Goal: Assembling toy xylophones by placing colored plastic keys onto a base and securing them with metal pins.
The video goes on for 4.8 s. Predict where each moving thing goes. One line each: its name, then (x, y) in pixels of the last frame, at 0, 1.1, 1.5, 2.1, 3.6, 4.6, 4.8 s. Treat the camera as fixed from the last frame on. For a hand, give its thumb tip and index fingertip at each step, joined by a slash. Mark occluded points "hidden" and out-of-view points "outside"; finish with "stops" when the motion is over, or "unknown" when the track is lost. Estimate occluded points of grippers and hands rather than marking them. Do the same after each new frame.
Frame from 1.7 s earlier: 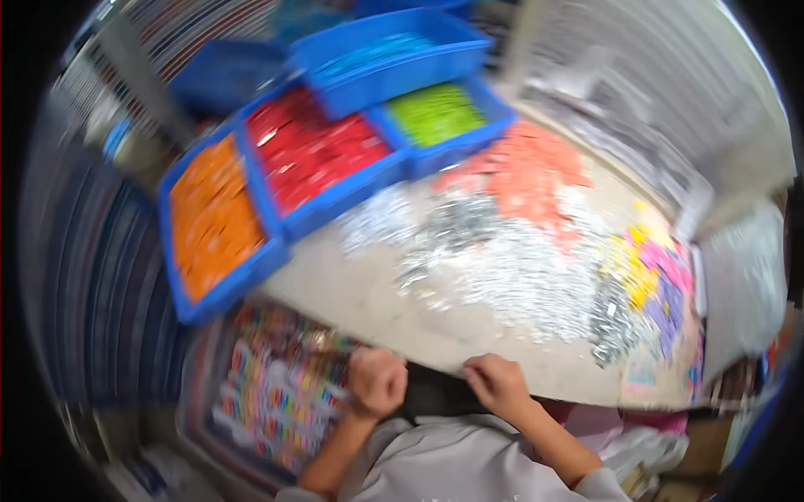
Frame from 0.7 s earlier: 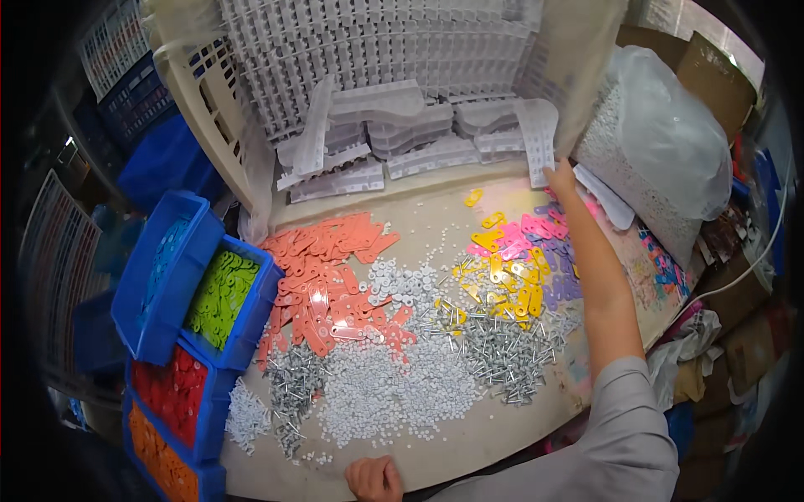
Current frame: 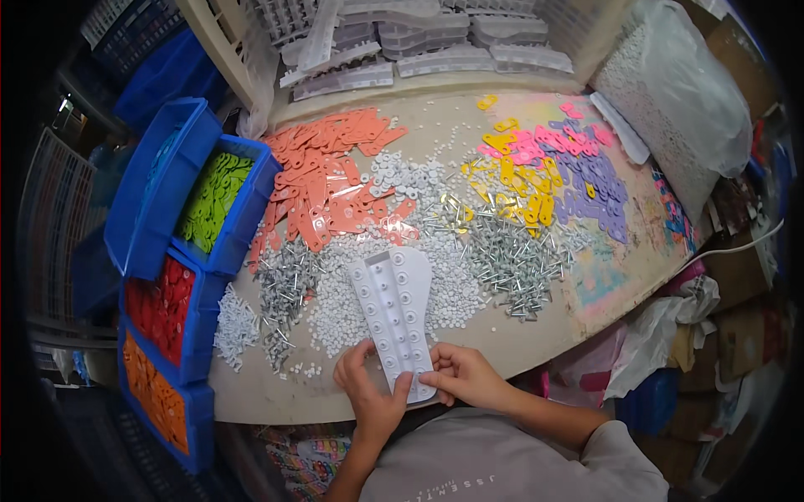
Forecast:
white plastic xylophone base: (397, 320) (388, 338) stops
silver metal pin: hidden hidden hidden hidden (381, 276) (373, 296) (373, 296)
silver metal pin: hidden hidden hidden hidden hidden (321, 319) (347, 320)
left hand: (403, 373)/(366, 347) (299, 308)/(296, 304) (308, 299)/(301, 296) (292, 327)/(289, 310) (395, 288)/(390, 287) (320, 321)/(316, 313) (356, 326)/(352, 311)
right hand: (424, 376)/(427, 370) (486, 267)/(473, 262) (443, 293)/(440, 282) (388, 267)/(390, 260) (470, 234)/(466, 228) (408, 307)/(400, 300) (427, 291)/(418, 284)

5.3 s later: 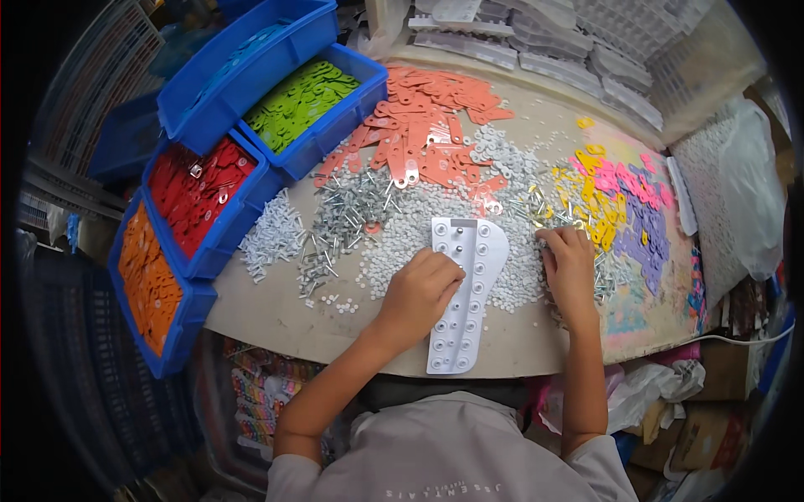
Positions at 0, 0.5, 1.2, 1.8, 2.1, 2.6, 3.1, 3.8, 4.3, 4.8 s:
left hand: (457, 284)/(457, 279) (389, 255)/(384, 249) (441, 290)/(441, 279) (457, 315)/(462, 305) (418, 292)/(420, 281) (359, 233)/(353, 233) (370, 240)/(366, 234) (435, 311)/(440, 302) (454, 342)/(459, 333) (439, 347)/(452, 336)
right hand: (550, 250)/(544, 238) (546, 248)/(547, 243) (564, 256)/(556, 245) (474, 327)/(476, 319) (467, 330)/(467, 324) (543, 286)/(543, 276) (553, 280)/(554, 274) (533, 302)/(529, 294) (483, 355)/(479, 347) (457, 365)/(462, 360)

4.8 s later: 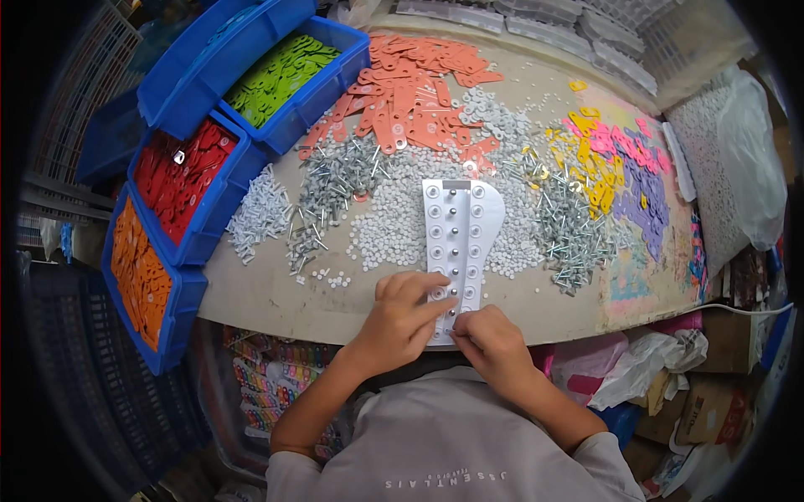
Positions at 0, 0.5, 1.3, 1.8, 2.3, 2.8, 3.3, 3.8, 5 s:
left hand: (438, 318)/(450, 306) (427, 284)/(431, 275) (467, 126)/(464, 121) (437, 189)/(441, 177) (430, 200)/(428, 194) (435, 199)/(426, 194) (432, 187)/(424, 185) (467, 121)/(462, 117) (435, 222)/(435, 218)
right hand: (458, 337)/(462, 331) (468, 329)/(468, 318) (497, 144)/(501, 138) (489, 196)/(489, 188) (482, 198)/(483, 192) (482, 210)/(481, 198) (495, 234)/(481, 201) (501, 131)/(498, 124) (481, 225)/(484, 217)

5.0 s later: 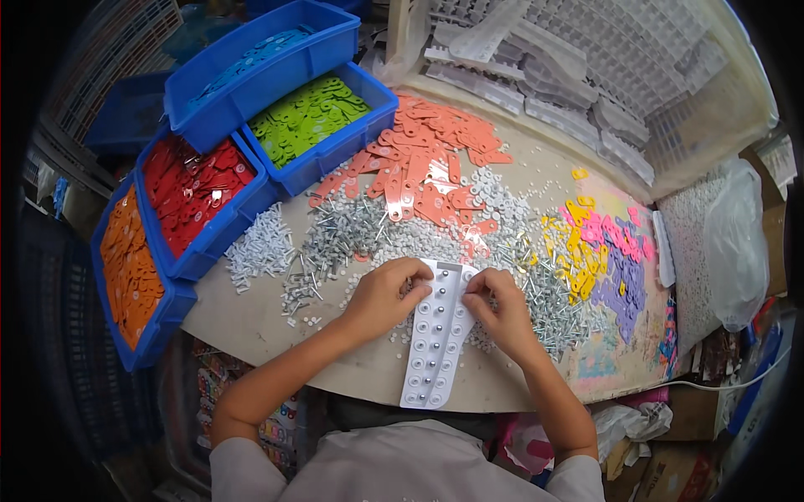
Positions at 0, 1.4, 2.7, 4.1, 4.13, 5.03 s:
left hand: (425, 290)/(426, 286) (465, 184)/(466, 180) (425, 309)/(424, 303) (456, 234)/(452, 230) (460, 227)/(456, 223) (469, 239)/(467, 232)
right hand: (467, 299)/(471, 292) (519, 269)/(522, 267) (488, 306)/(494, 301) (458, 321)/(460, 311) (457, 319)/(460, 310) (519, 220)/(526, 216)

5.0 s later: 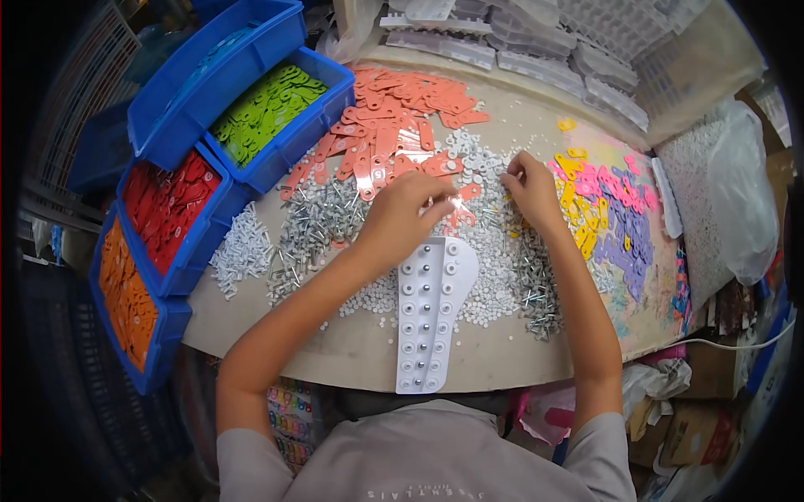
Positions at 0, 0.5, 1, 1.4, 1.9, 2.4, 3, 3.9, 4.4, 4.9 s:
left hand: (447, 209)/(444, 201) (407, 317)/(408, 309) (408, 313)/(407, 304) (400, 302)/(404, 295) (414, 188)/(415, 182) (476, 178)/(470, 175) (424, 251)/(424, 244) (408, 329)/(404, 326) (398, 277)/(397, 273) (449, 170)/(440, 163)
right hand: (504, 180)/(511, 175) (453, 316)/(454, 308) (456, 317)/(451, 307) (456, 313)/(453, 304) (519, 196)/(523, 191) (510, 165)/(514, 160) (509, 260)/(511, 254) (446, 334)/(448, 325) (445, 331)/(447, 327) (513, 261)/(515, 254)

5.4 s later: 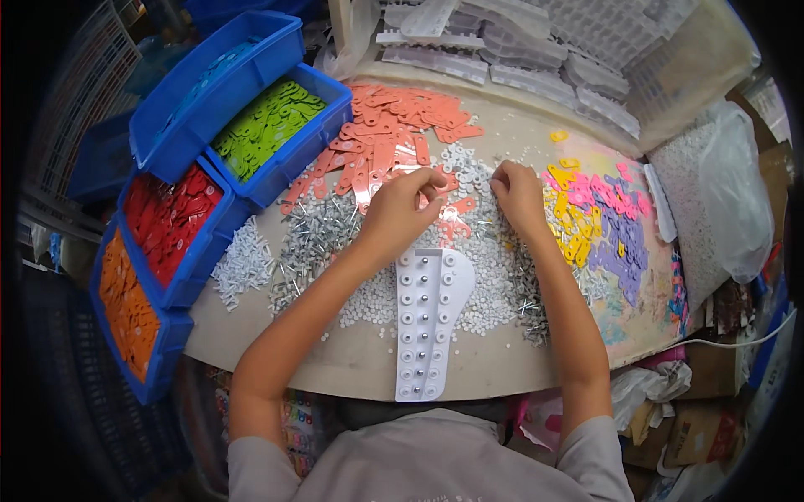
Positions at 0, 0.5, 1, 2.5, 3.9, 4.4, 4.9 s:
left hand: (439, 205)/(440, 190) (403, 344)/(406, 335) (410, 361)/(405, 352) (450, 168)/(443, 164) (412, 373)/(413, 367) stops
right hand: (494, 183)/(499, 179) (476, 292)/(479, 286) (442, 359)/(441, 352) (512, 168)/(512, 156) (443, 374)/(443, 366) (443, 374)/(439, 366) (491, 194)/(485, 188)

